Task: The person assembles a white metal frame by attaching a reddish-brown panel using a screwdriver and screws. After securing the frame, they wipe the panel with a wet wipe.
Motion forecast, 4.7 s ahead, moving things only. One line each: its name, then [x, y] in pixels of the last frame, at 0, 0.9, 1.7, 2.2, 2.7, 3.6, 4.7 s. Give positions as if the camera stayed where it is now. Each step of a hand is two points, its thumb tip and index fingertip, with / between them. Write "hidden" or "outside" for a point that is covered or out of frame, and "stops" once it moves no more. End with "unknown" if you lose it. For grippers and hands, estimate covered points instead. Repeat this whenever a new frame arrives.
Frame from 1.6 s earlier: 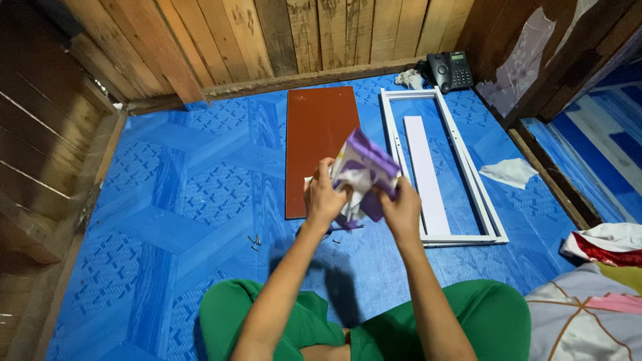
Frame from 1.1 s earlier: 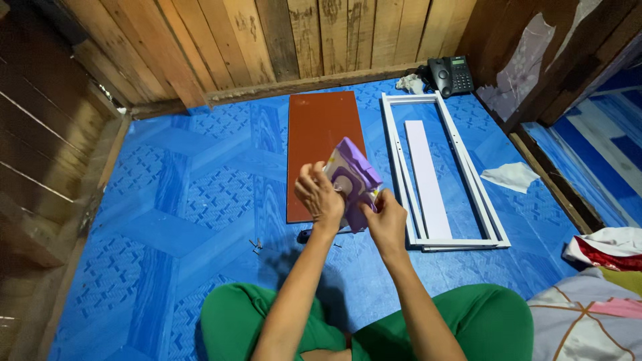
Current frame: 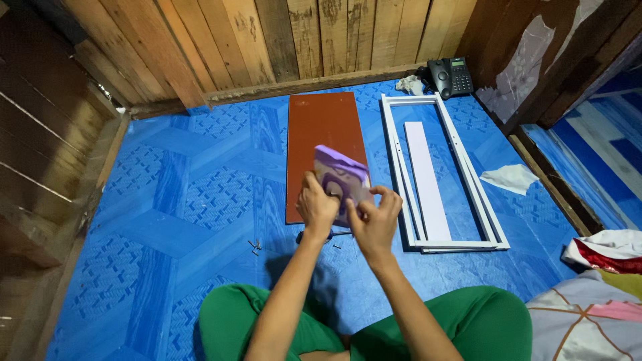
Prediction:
purple and white wet wipes pack: [342, 187] [349, 195] [343, 201] [321, 196] [239, 206] [206, 219] [204, 226]
left hand: [334, 189]/[315, 176] [342, 191]/[328, 172] [336, 193]/[333, 184] [313, 189]/[307, 182] [234, 209]/[220, 202] [222, 228]/[203, 213] [326, 214]/[324, 200]
right hand: [348, 204]/[360, 212] [352, 210]/[371, 174] [340, 202]/[363, 176] [325, 214]/[347, 185] [249, 219]/[261, 194] [232, 227]/[240, 202] [348, 223]/[360, 202]

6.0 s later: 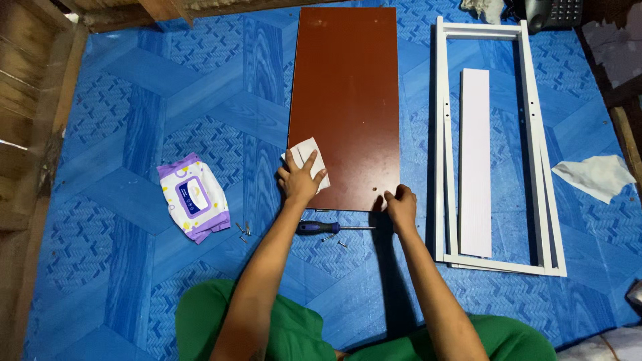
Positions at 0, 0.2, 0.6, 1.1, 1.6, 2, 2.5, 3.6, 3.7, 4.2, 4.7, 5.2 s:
reddish-brown panel: [345, 105] [345, 105] [345, 105] [345, 105] [345, 105] [345, 105] [345, 105] [345, 105] [345, 105] [342, 107] [350, 138] [355, 149]
white folded wet wipe: [307, 164] [306, 166] [320, 170] [318, 169] [318, 169] [318, 169] [318, 169] [312, 159] [325, 161] [310, 165] [296, 181] [302, 192]
blue and black screwdriver: [332, 228] [332, 228] [332, 228] [312, 229] [293, 230] [250, 221] [249, 225] [246, 220] stops
left hand: [324, 172]/[316, 153] [322, 174]/[313, 153] [332, 172]/[325, 156] [338, 241]/[335, 221] [295, 237]/[296, 222] [259, 228]/[266, 218] [270, 216]/[272, 201] [346, 176]/[325, 153] [353, 183]/[338, 158] [326, 174]/[318, 158] [313, 180]/[296, 164] [319, 197]/[306, 178]
right hand: [387, 192]/[399, 186] [380, 194]/[396, 184] [358, 209]/[370, 192] [339, 241]/[344, 227] [313, 235]/[309, 219] [279, 232]/[273, 213] [280, 222]/[280, 198] [375, 184]/[406, 175] [375, 181]/[409, 172] [384, 174]/[405, 175] [401, 177]/[394, 192] [410, 191]/[400, 209]

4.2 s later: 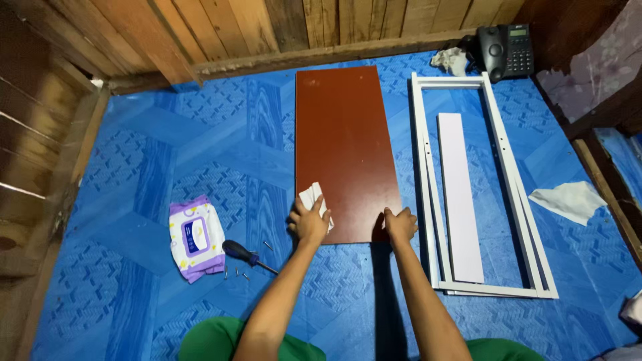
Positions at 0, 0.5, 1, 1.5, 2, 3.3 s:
reddish-brown panel: [344, 150] [352, 178] [357, 188] [354, 185] stops
white folded wet wipe: [315, 204] [303, 218] [309, 228] [309, 228] [393, 231] [364, 247]
left hand: [330, 212]/[321, 197] [318, 217]/[302, 203] [324, 234]/[312, 216] [328, 232]/[305, 217] [410, 249]/[402, 222] [368, 275]/[372, 250]
right hand: [385, 211]/[405, 212] [401, 213]/[396, 229] [411, 227]/[402, 245] [408, 231]/[401, 250] [428, 232]/[394, 238] [420, 226]/[394, 237]

